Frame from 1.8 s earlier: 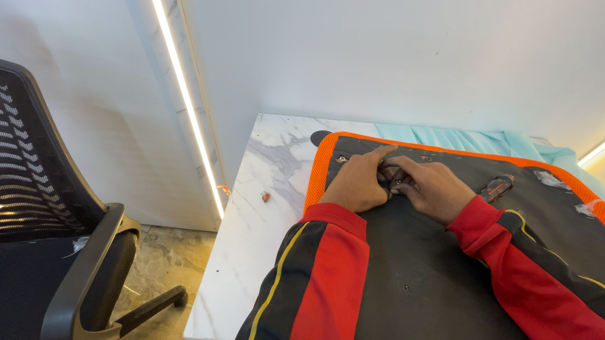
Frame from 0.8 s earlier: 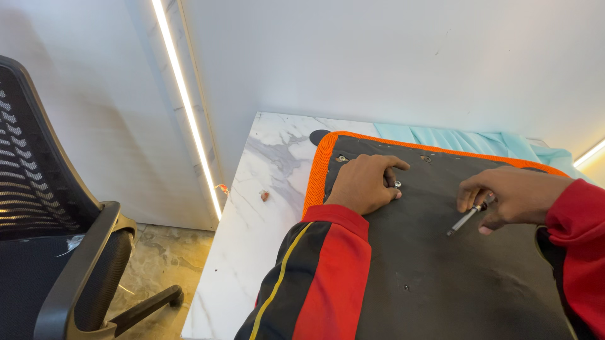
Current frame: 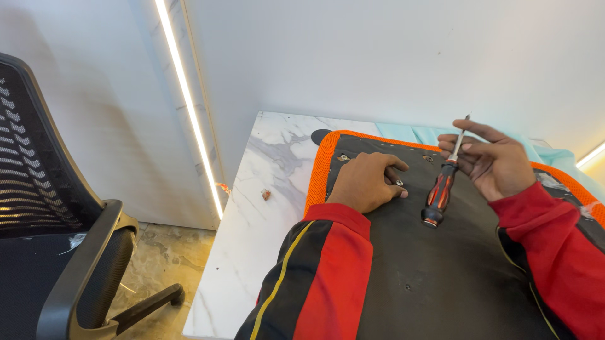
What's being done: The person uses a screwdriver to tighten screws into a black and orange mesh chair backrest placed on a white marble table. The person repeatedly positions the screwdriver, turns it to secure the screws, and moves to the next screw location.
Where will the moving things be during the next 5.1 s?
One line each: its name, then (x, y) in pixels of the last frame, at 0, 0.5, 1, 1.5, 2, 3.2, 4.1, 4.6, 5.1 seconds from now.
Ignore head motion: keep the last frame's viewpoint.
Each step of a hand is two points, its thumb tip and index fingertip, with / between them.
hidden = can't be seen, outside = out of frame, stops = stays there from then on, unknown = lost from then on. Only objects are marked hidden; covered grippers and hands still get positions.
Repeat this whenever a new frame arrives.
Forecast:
red and black screwdriver: (446, 176) (489, 160) (470, 124) (447, 124) (429, 124) (430, 124) (444, 127) (435, 125) (455, 134)
left hand: (405, 195)/(405, 170) (404, 193)/(407, 172) (401, 192)/(404, 159) (400, 192)/(402, 164) (399, 191)/(409, 157) (395, 194)/(406, 158) (398, 196)/(405, 158) (398, 194)/(404, 163) (398, 195)/(402, 164)
right hand: (470, 140)/(457, 121) (446, 146)/(439, 144) (426, 151)/(416, 169) (417, 160)/(408, 171) (408, 164)/(406, 156) (410, 159)/(414, 143) (413, 161)/(415, 152) (416, 165)/(409, 153) (412, 168)/(403, 153)

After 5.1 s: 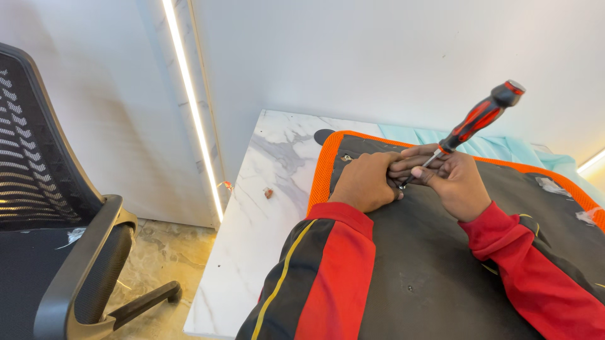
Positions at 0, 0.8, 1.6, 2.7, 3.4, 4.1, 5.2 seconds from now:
red and black screwdriver: (458, 136) (442, 127) (438, 128) (437, 128) (441, 130) (439, 129) (429, 129)
left hand: (399, 195)/(404, 165) (400, 195)/(408, 160) (398, 195)/(406, 160) (397, 191)/(408, 152) (400, 193)/(406, 160) (404, 198)/(406, 163) (386, 178)/(402, 150)
right hand: (414, 169)/(405, 155) (416, 164)/(419, 149) (414, 167)/(416, 155) (411, 168)/(415, 157) (417, 167)/(413, 154) (412, 167)/(416, 152) (413, 168)/(410, 156)

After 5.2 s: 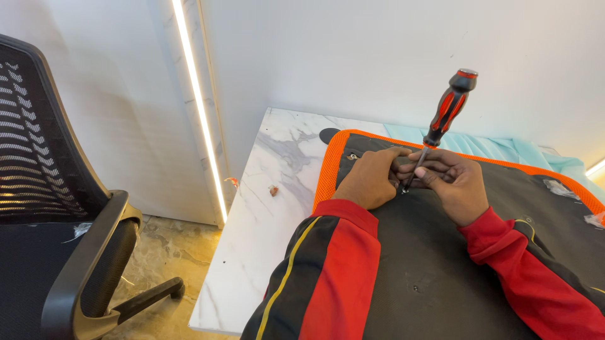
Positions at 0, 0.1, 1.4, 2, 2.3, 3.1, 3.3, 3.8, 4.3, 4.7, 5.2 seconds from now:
left hand: (393, 179)/(409, 152) (394, 180)/(409, 151) (392, 181)/(410, 152) (401, 192)/(412, 153) (400, 189)/(410, 152) (403, 193)/(409, 153) (397, 187)/(406, 150) (392, 184)/(406, 152) (390, 183)/(403, 143) (390, 183)/(403, 141) (393, 187)/(406, 149)

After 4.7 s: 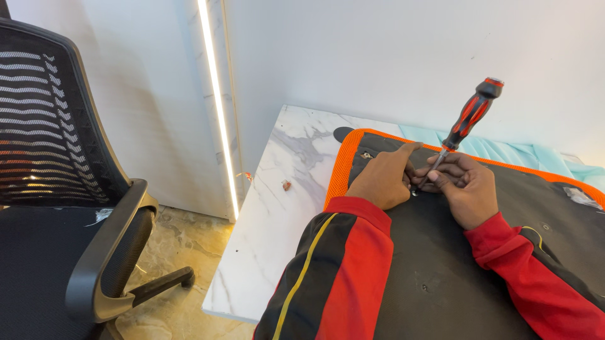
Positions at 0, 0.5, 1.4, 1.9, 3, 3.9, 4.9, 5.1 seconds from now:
red and black screwdriver: (455, 138) (455, 137) (459, 138) (452, 135) (454, 136) (467, 140) (457, 134) (467, 143)
left hand: (405, 184)/(420, 142) (408, 188)/(423, 151) (410, 188)/(421, 150) (421, 192)/(425, 150) (416, 193)/(423, 141) (418, 196)/(417, 134) (416, 194)/(414, 132) (415, 190)/(417, 131)
right hand: (434, 173)/(433, 161) (428, 174)/(429, 160) (432, 171)/(431, 164) (438, 164)/(426, 153) (442, 152)/(436, 144) (438, 173)/(434, 161) (448, 150)/(438, 140) (437, 156)/(435, 155)

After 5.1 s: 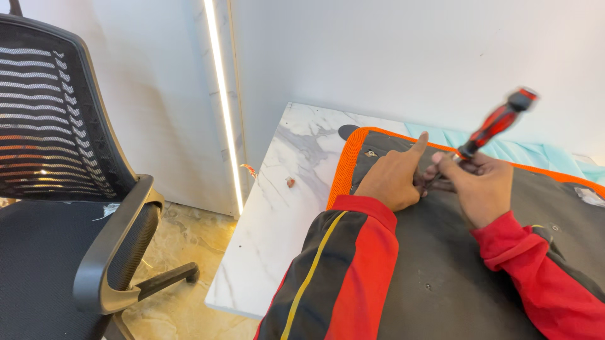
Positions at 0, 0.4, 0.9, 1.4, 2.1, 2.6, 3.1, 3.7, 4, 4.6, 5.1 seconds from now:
red and black screwdriver: (475, 143) (481, 140) (474, 142) (471, 139) (488, 135) outside outside outside outside outside outside
black and orange chair backrest: (466, 241) (466, 241) (466, 241) (466, 241) (466, 241) (485, 262) (497, 267) (485, 252) (462, 231) (461, 239) (461, 239)
left hand: (422, 190)/(425, 130) (423, 192)/(424, 129) (419, 192)/(423, 127) (419, 194)/(424, 131) (424, 196)/(435, 160) (517, 239)/(497, 184) (590, 279)/(575, 218) (561, 247)/(539, 188) (524, 211)/(500, 161) (558, 268)/(563, 255) (558, 263)/(558, 259)
right hand: (445, 156)/(443, 155) (445, 171)/(438, 163) (441, 174)/(437, 167) (438, 173)/(433, 167) (452, 166)/(450, 163) (583, 180)/(579, 180) outside/(600, 225) outside (600, 241)/(591, 239) (599, 250)/(594, 244) (600, 253)/(596, 245)

